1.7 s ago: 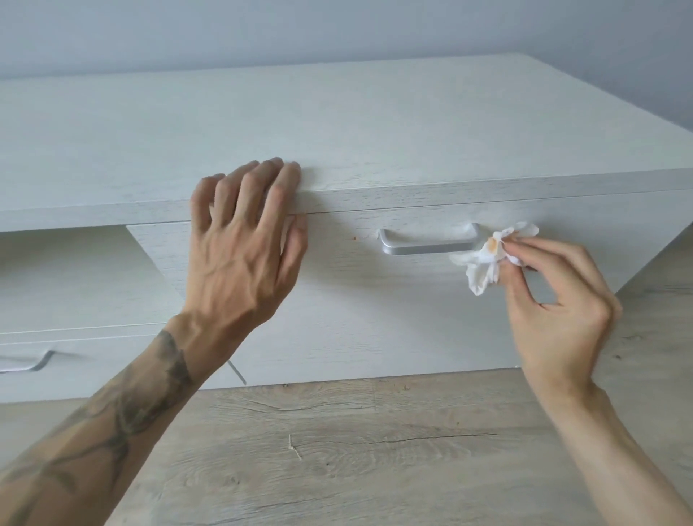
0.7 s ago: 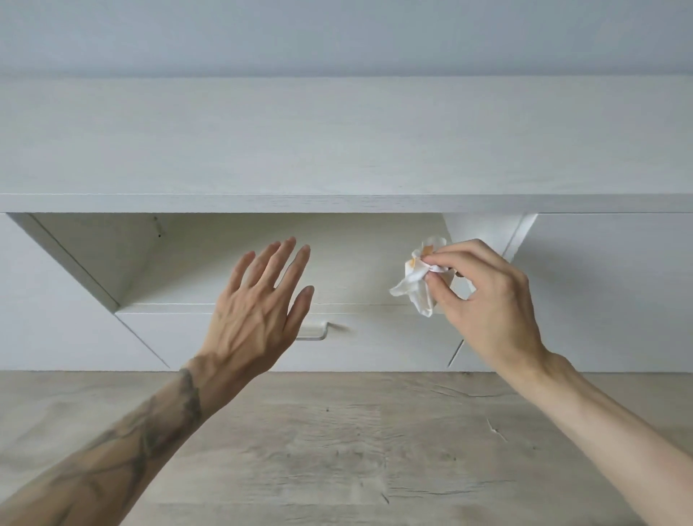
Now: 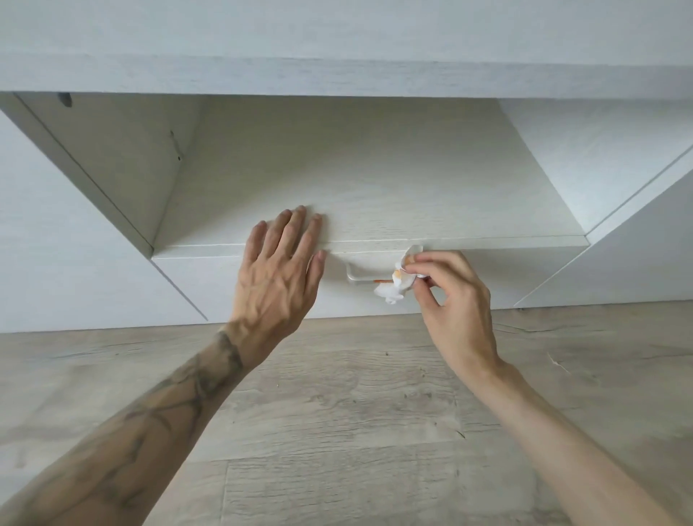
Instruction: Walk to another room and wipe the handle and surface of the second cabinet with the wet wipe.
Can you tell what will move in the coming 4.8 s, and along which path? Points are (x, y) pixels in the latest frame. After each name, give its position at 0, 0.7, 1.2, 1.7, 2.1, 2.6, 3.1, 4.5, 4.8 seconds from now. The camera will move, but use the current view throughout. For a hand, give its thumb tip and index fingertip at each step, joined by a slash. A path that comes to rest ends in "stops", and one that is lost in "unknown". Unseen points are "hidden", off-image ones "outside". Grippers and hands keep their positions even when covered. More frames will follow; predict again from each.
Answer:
stained white wet wipe: (401, 277) (394, 278) (380, 273) (379, 279) (404, 275) (360, 279) (357, 281) (348, 271) (338, 262)
right hand: (423, 282)/(408, 268) (402, 279)/(401, 271) (383, 281)/(382, 272) (387, 279)/(387, 273) (417, 278)/(415, 271) (368, 281)/(367, 275) (365, 279)/(363, 275) (353, 275)/(350, 270) (345, 270)/(341, 266)

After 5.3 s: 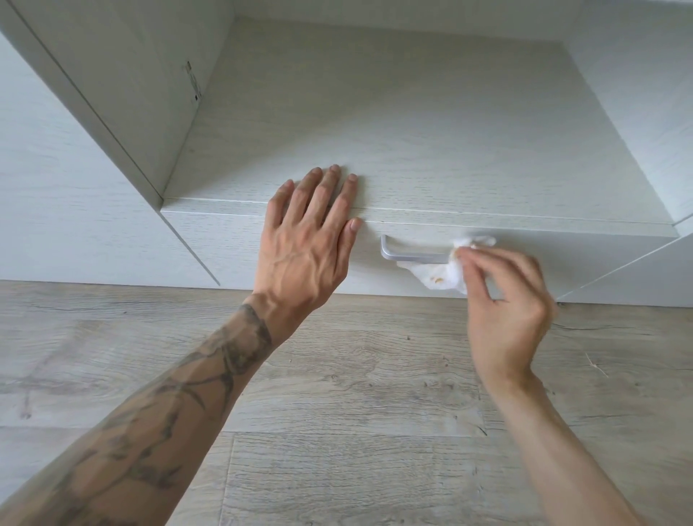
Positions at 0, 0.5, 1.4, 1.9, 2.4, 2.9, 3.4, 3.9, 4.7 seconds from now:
stained white wet wipe: (448, 268) (455, 254) (451, 258) (404, 262) (383, 250) (448, 264) (163, 175) outside outside
left hand: (349, 215)/(341, 173) (348, 215)/(342, 171) (347, 213)/(341, 172) (348, 213)/(340, 171) (348, 214)/(340, 173) (338, 232)/(328, 185) outside outside outside
right hand: (469, 260)/(471, 250) (458, 270)/(464, 239) (460, 270)/(465, 240) (413, 255)/(412, 243) (394, 254)/(392, 245) (468, 260)/(466, 245) (202, 168)/(183, 143) outside outside

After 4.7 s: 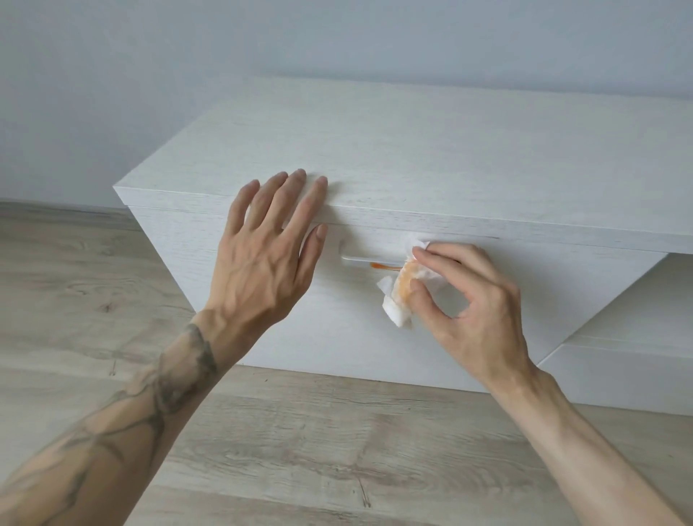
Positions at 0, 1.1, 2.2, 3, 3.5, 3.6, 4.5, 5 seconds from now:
stained white wet wipe: (404, 285) (370, 283) (354, 274) (332, 261) (332, 264) (335, 259) (416, 274) (404, 287)
right hand: (418, 277)/(422, 251) (373, 265)/(376, 259) (366, 266)/(367, 263) (343, 244)/(345, 262) (344, 249)/(347, 265) (341, 244)/(344, 261) (422, 271)/(427, 254) (416, 280)/(418, 267)

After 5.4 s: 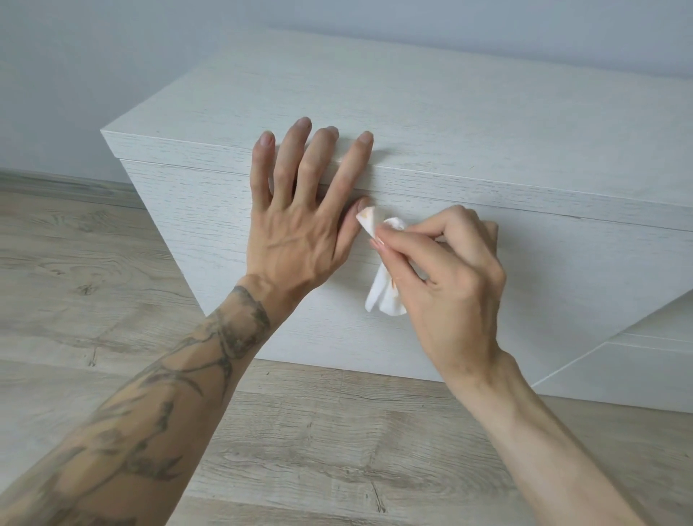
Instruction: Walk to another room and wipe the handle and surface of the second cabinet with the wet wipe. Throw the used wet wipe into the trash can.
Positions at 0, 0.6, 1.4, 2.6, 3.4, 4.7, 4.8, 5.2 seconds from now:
stained white wet wipe: (383, 266) (384, 246) (489, 268) hidden hidden hidden hidden hidden
right hand: (392, 230)/(390, 231) (385, 211)/(383, 227) (506, 256)/(512, 241) unknown

